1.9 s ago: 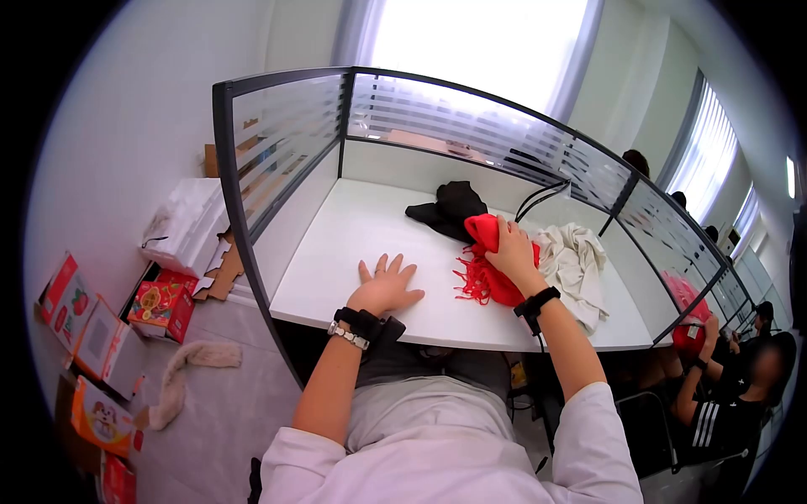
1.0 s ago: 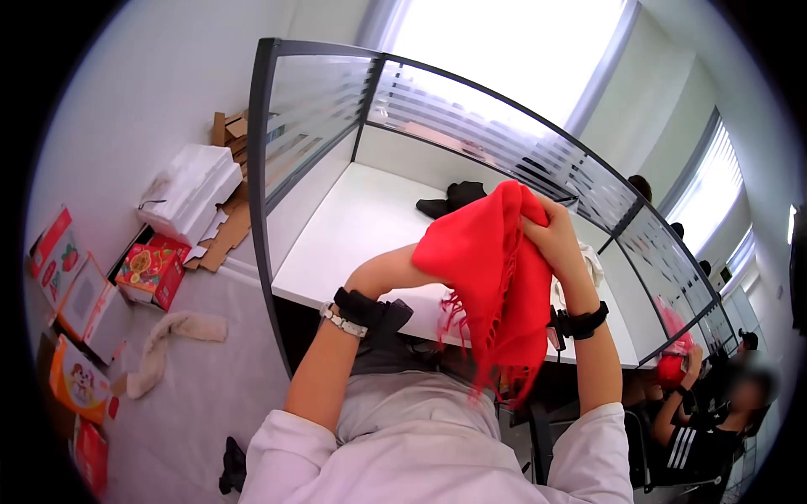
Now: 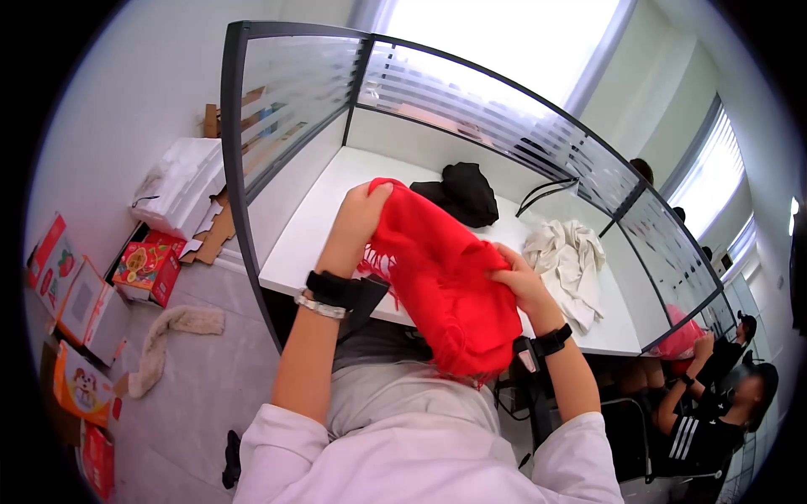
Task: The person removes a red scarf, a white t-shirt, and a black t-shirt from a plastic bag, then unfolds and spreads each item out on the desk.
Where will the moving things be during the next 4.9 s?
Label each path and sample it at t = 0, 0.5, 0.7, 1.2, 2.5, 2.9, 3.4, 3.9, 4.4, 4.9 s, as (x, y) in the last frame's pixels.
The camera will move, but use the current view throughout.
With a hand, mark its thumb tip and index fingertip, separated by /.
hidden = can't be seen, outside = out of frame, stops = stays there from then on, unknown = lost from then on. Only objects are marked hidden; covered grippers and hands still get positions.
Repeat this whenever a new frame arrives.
red fringed scarf: (448, 277) (445, 290) (471, 318) (456, 318) (637, 142) (655, 139) (627, 121) (568, 103) (529, 162) (458, 282)
left hand: (389, 181)/(402, 188) (422, 201)/(446, 207) (465, 247)/(493, 249) (459, 240)/(480, 238) unknown
right hand: (485, 273)/(476, 244) (468, 260)/(452, 248) (467, 291)/(445, 254) (489, 343)/(467, 318) unknown

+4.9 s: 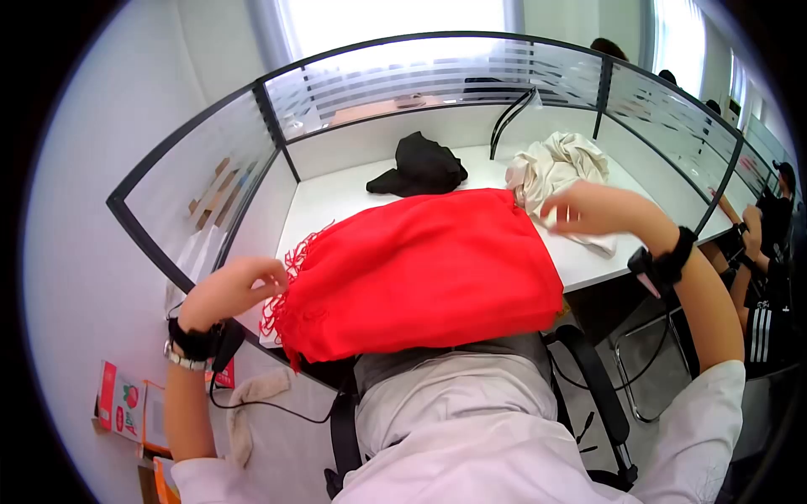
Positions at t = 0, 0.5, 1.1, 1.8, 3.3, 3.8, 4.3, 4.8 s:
red fringed scarf: (422, 271) (422, 271) (423, 261) (429, 273) (445, 283) (433, 287) (421, 194) (351, 136)
left hand: (282, 287)/(281, 285) (323, 239)/(306, 254) (306, 196)/(317, 197) (356, 220)/(350, 219) (470, 205)/(466, 197) (451, 215)/(450, 205) (342, 2)/(344, 9) unknown
right hand: (553, 229)/(548, 218) (499, 194)/(507, 198) (519, 153)/(520, 139) (499, 189)/(477, 178) (485, 219)/(466, 152) (469, 240)/(470, 213) (553, 177)/(534, 152) unknown

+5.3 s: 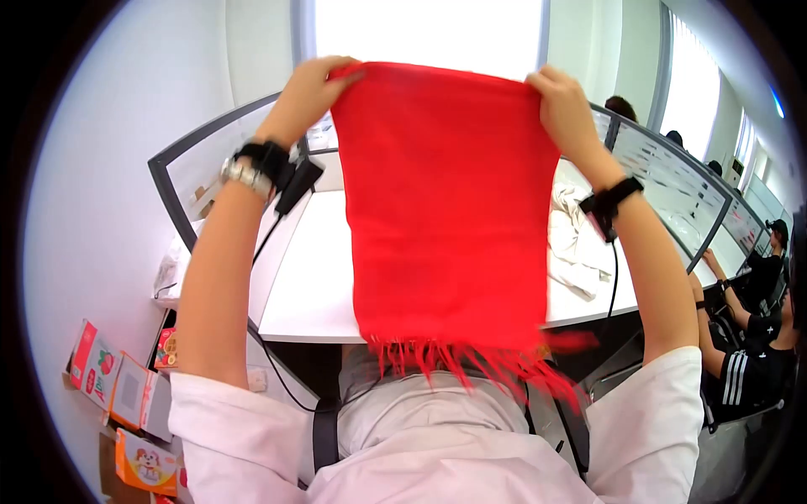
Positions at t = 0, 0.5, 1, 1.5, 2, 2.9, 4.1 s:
red fringed scarf: (448, 214) (433, 283) (422, 280) (462, 300) (601, 110) hidden hidden
white t-shirt: (571, 239) (571, 239) (571, 239) (571, 239) (571, 239) (547, 231) (469, 286)
clear plastic bag with black trim: (525, 174) (525, 174) (525, 174) (525, 174) (525, 174) (525, 174) (531, 225)
left hand: (360, 69)/(361, 64) (348, 238)/(344, 254) (377, 213)/(384, 214) (445, 251)/(442, 228) (444, 419)/(444, 401) (429, 352)/(430, 360) (418, 334)/(435, 335)
right hand: (543, 87)/(526, 76) (496, 237)/(492, 233) (441, 259)/(444, 252) (473, 263)/(459, 254) (668, 134)/(669, 121) (567, 266)/(573, 251) (439, 358)/(419, 337)

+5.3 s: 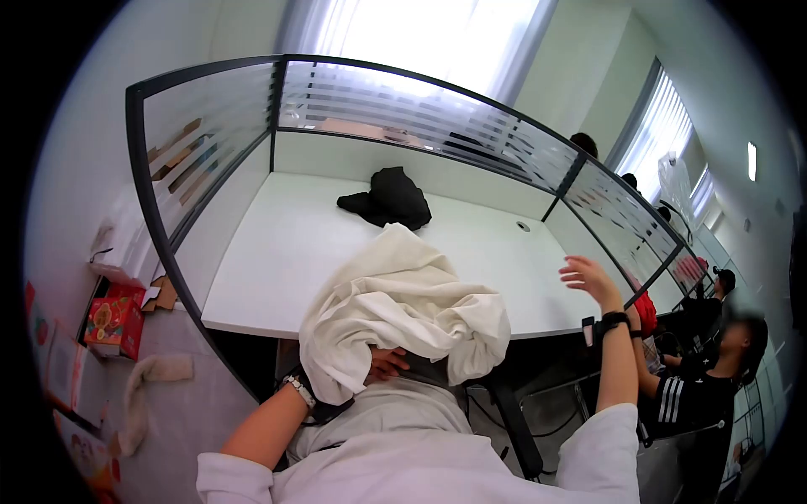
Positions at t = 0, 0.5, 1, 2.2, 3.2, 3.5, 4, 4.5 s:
white t-shirt: (401, 306) (401, 306) (408, 306) (421, 303) (454, 367) (437, 402) (417, 359) (418, 376)
left hand: (396, 348)/(406, 358) (391, 345)/(400, 354) (401, 350)/(406, 357) (408, 294)/(418, 270) (459, 356)/(459, 349) (448, 381)/(463, 363) (406, 287)/(406, 275) (440, 310)/(443, 296)
right hand: (569, 258)/(564, 257) (472, 301)/(470, 283) (483, 299)/(484, 291) (483, 298)/(478, 296) (499, 346)/(493, 330) (462, 403)/(463, 358) (498, 324)/(487, 308) (450, 393)/(467, 359)

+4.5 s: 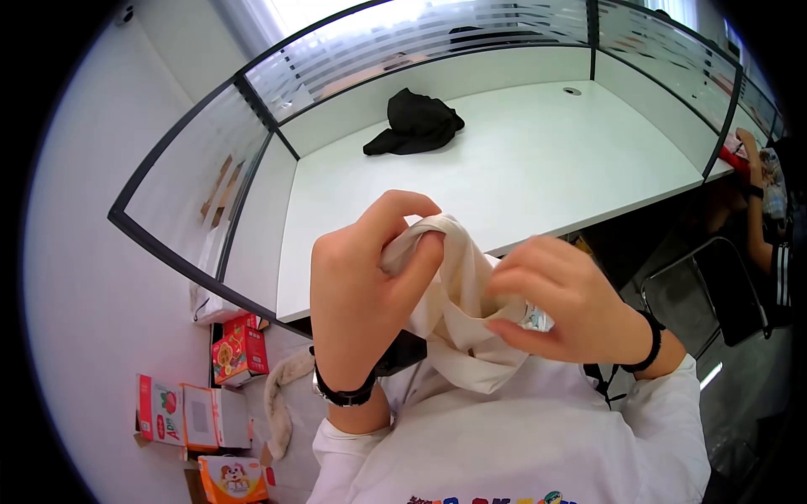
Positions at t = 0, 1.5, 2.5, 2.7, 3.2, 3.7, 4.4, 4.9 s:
white t-shirt: (464, 309) (450, 323) (445, 324) (443, 324) (445, 325) (443, 322) (445, 320) (449, 318)
left hand: (431, 231)/(427, 213) outside (222, 476)/outside (224, 469)/outside (200, 458)/(158, 476) (155, 464)/(124, 490) (222, 472)/(204, 426) outside
right hand: (492, 326)/(497, 280) (472, 334)/(464, 319) (473, 330)/(464, 318) (469, 331)/(461, 317) (470, 328)/(463, 315) (467, 323)/(459, 313) (470, 326)/(463, 317) (470, 324)/(457, 309)

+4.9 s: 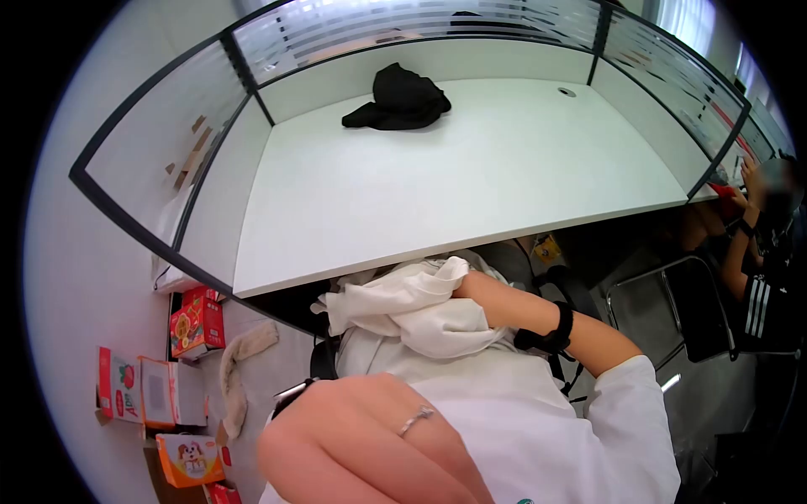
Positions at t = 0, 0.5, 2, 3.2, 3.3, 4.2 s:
white t-shirt: (414, 306) (415, 307) (465, 337) (447, 313) (446, 311) (407, 304)
left hand: outside outside (509, 303)/(503, 226) (389, 150)/(423, 225) (365, 145)/(409, 232) outside/(474, 488)
right hand: (437, 315)/(424, 298) (436, 314)/(423, 299) (427, 302)/(409, 283) (425, 307)/(406, 286) (425, 308)/(407, 286) (433, 312)/(413, 283)

